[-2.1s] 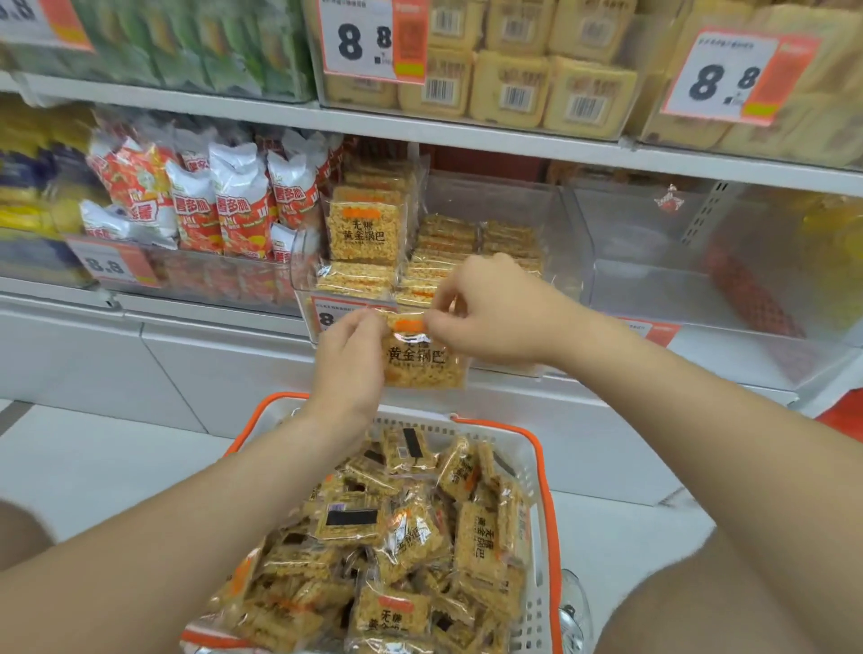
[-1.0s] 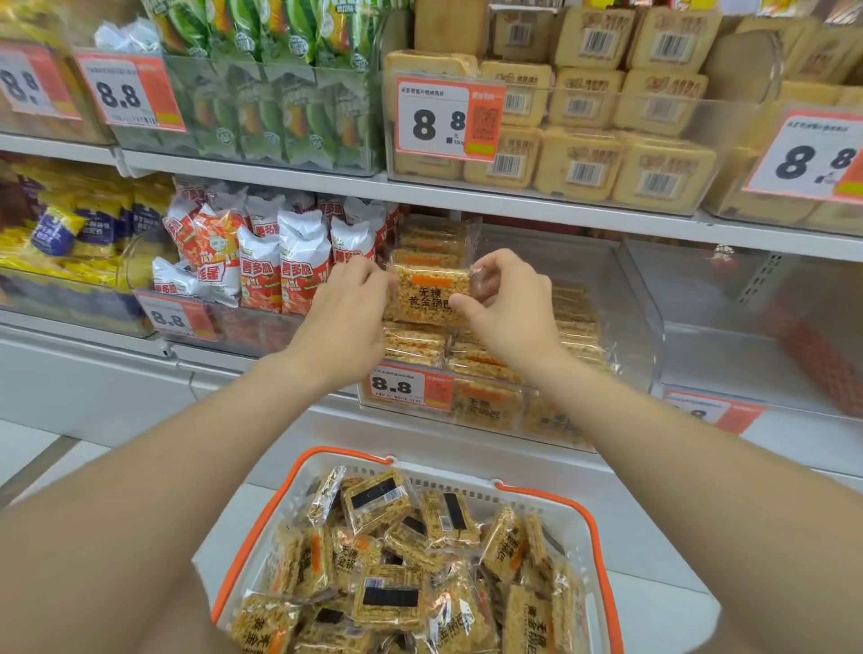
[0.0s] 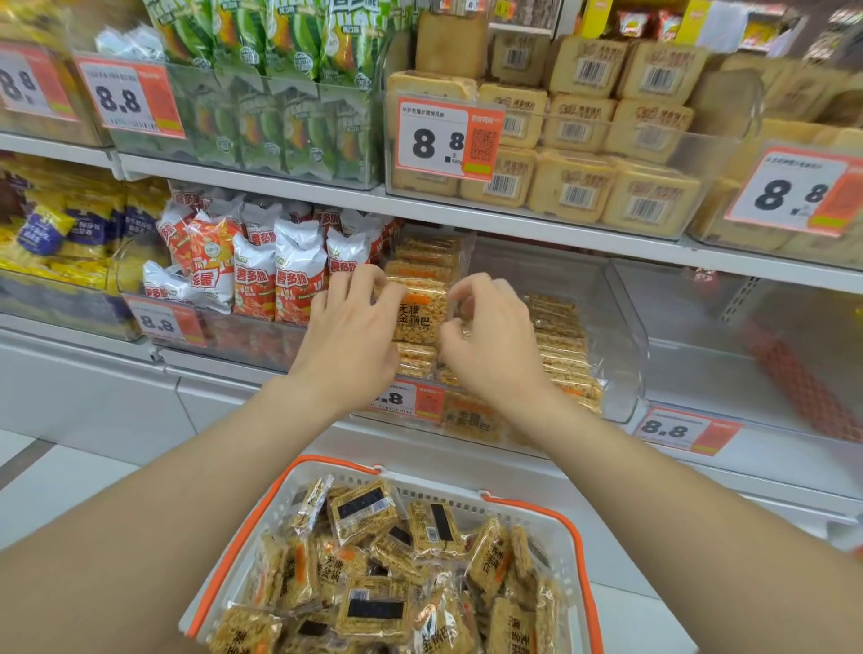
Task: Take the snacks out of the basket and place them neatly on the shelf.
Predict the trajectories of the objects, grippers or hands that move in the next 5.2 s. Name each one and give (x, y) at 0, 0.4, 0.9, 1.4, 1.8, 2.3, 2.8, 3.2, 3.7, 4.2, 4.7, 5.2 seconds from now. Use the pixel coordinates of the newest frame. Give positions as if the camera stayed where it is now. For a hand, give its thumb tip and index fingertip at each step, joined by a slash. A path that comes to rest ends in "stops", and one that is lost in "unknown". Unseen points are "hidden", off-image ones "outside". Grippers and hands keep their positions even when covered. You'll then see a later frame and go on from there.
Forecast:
clear-wrapped golden rice cracker pack: hidden hidden hidden hidden (371, 519) (412, 349) (423, 306) (403, 314) stops
clear-wrapped golden rice cracker pack: (310, 504) (310, 504) (310, 504) (310, 504) (310, 504) (310, 504) (310, 504) (310, 504) (310, 504) (310, 504) (334, 499) (361, 493)
left hand: (383, 345)/(399, 297) (341, 470)/(326, 475) unknown
right hand: (454, 320)/(448, 301) (391, 463)/(407, 476) unknown

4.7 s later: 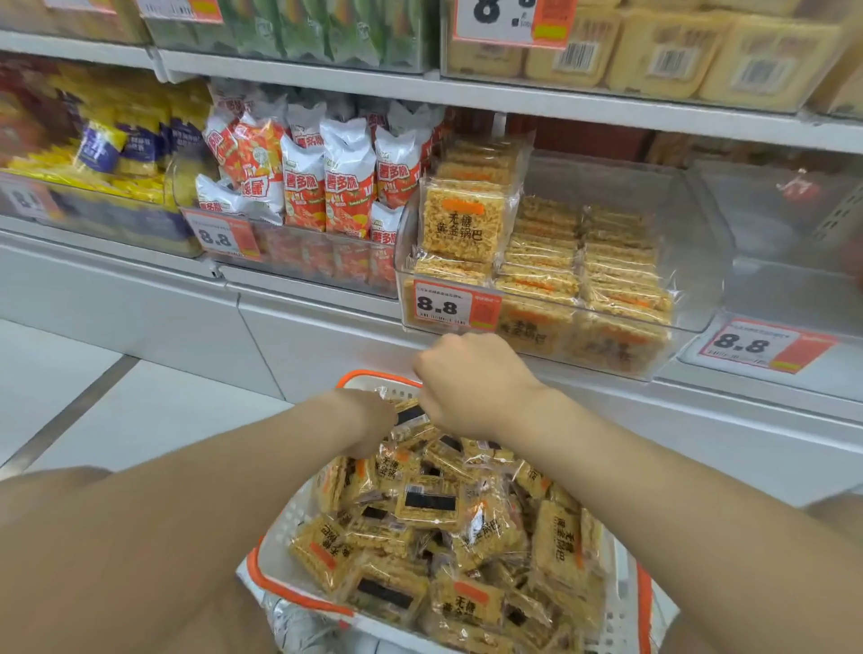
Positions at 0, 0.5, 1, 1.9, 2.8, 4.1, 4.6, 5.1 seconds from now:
clear-wrapped golden rice cracker pack: (388, 408) (414, 401) (443, 394) (453, 273) (461, 240) stops
clear-wrapped golden rice cracker pack: hidden hidden hidden hidden hidden hidden (489, 484) (523, 391)
left hand: (351, 431)/(361, 435) (358, 429)/(363, 424) (436, 385)/(414, 356) (406, 270)/(405, 254) (411, 289)/(431, 207) (449, 522)/(455, 474) (461, 526)/(460, 484) (519, 364)/(512, 348)
right hand: (427, 378)/(448, 385) (422, 364)/(439, 369) (470, 363)/(466, 353) (490, 266)/(507, 275) (494, 231)/(500, 242) (535, 530)/(542, 542) (538, 493)/(547, 509) (563, 362)/(551, 355)

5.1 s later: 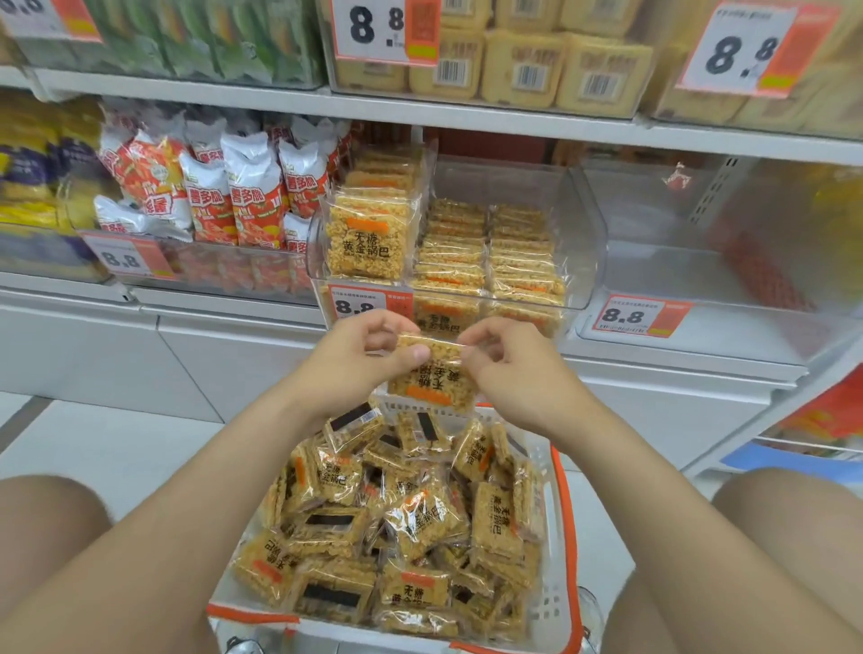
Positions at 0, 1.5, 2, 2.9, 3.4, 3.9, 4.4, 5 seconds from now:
clear-wrapped golden rice cracker pack: (434, 373) (477, 198) (468, 173) stops
clear-wrapped golden rice cracker pack: (422, 432) (422, 432) (422, 432) (422, 432) (422, 432) (422, 432) (397, 429) (401, 420)
left hand: (428, 350)/(424, 336) (428, 238)/(401, 183) (420, 229)/(405, 198) (420, 228)/(404, 199) (425, 223)/(418, 188) (396, 396)/(398, 382) (361, 434)/(372, 429) (378, 448)/(389, 394)
right hand: (467, 343)/(458, 339) (495, 205)/(503, 164) (488, 194)/(481, 156) (494, 190)/(498, 170) (483, 214)/(489, 186) (460, 409)/(473, 416) (441, 470)/(383, 420) (412, 432)/(387, 403)

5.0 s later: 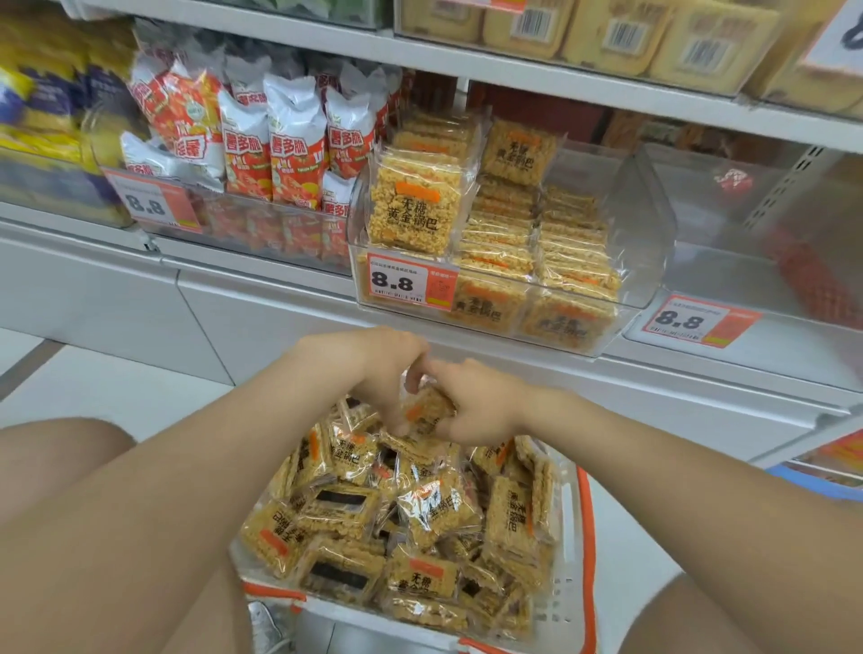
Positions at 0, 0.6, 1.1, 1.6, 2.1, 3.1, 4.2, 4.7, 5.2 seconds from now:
clear-wrapped golden rice cracker pack: (426, 406) (483, 276) (509, 229) (532, 157) (514, 158) stops
clear-wrapped golden rice cracker pack: (438, 506) (438, 506) (438, 506) (438, 506) (438, 506) (438, 506) (453, 508) (452, 505) (501, 373)
left hand: (405, 434)/(419, 378) (463, 240)/(462, 223) (463, 202)/(462, 193) (532, 293)/(514, 277) (519, 286)/(521, 256) (489, 251)/(483, 203) (464, 517)/(467, 481) (436, 519)/(479, 489) (527, 420)/(531, 315)
right hand: (440, 421)/(416, 387) (537, 262)/(535, 248) (514, 228)/(541, 202) (561, 177)/(572, 156) (548, 166)/(554, 130) (547, 190)/(552, 180) (524, 414)/(537, 427) (506, 407)/(534, 418) (556, 336)/(585, 356)

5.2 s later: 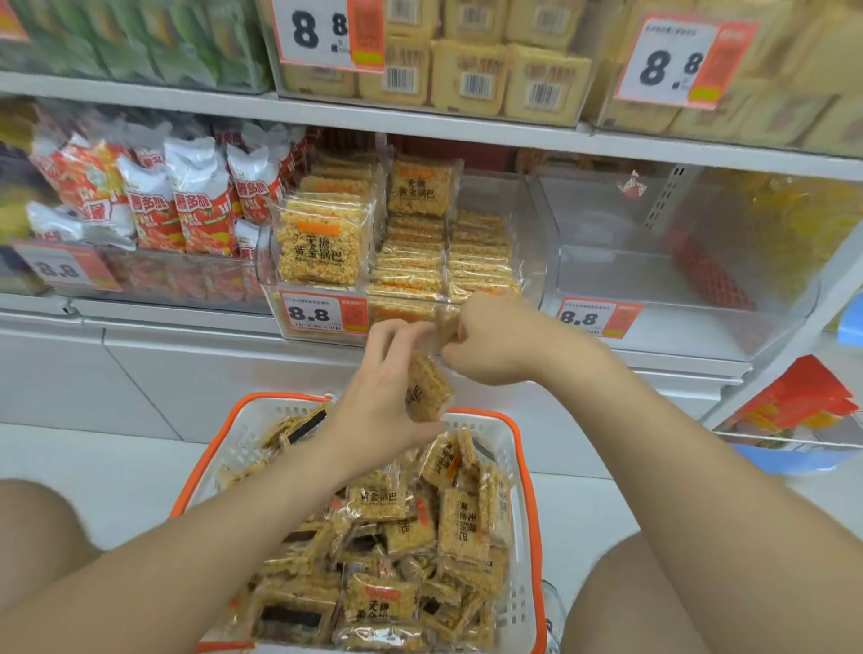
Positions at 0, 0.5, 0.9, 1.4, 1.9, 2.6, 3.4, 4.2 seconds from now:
clear-wrapped golden rice cracker pack: (425, 387) (403, 295) (415, 246) (426, 187) stops
clear-wrapped golden rice cracker pack: (364, 456) (364, 456) (364, 456) (364, 456) (364, 456) (364, 456) (378, 447) (411, 320)
left hand: (446, 427)/(436, 330) (409, 333)/(388, 249) (402, 283)/(361, 180) (390, 246)/(361, 183) (385, 250)/(362, 200) (394, 281)/(377, 301) (359, 470)/(379, 432) (390, 305)/(388, 319)
right hand: (453, 345)/(476, 361) (426, 285)/(411, 271) (427, 234)/(444, 228) (457, 201)/(464, 184) (447, 208)/(449, 168) (431, 225)/(427, 232) (414, 365)/(422, 365) (433, 314)/(418, 284)

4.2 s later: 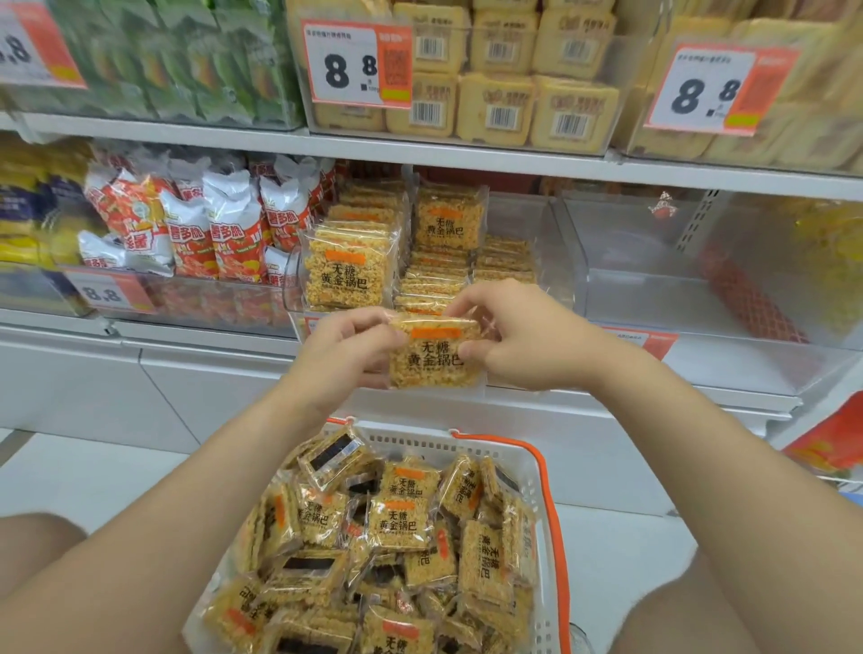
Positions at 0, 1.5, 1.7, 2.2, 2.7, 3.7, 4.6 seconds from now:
clear-wrapped golden rice cracker pack: (434, 352) (443, 236) (438, 235) stops
clear-wrapped golden rice cracker pack: (399, 525) (399, 525) (399, 525) (399, 525) (406, 522) (445, 426) (461, 249)
left hand: (413, 337)/(410, 351) (400, 294)/(398, 234) (400, 294)/(392, 226) (428, 368)/(401, 381) (386, 518)/(402, 482) (435, 466)/(445, 389) (406, 296)/(381, 215)
right hand: (456, 346)/(442, 316) (463, 232)/(470, 216) (468, 243)/(476, 239) (456, 315)/(446, 341) (463, 438)/(476, 450) (458, 365)/(445, 374) (476, 237)/(484, 223)

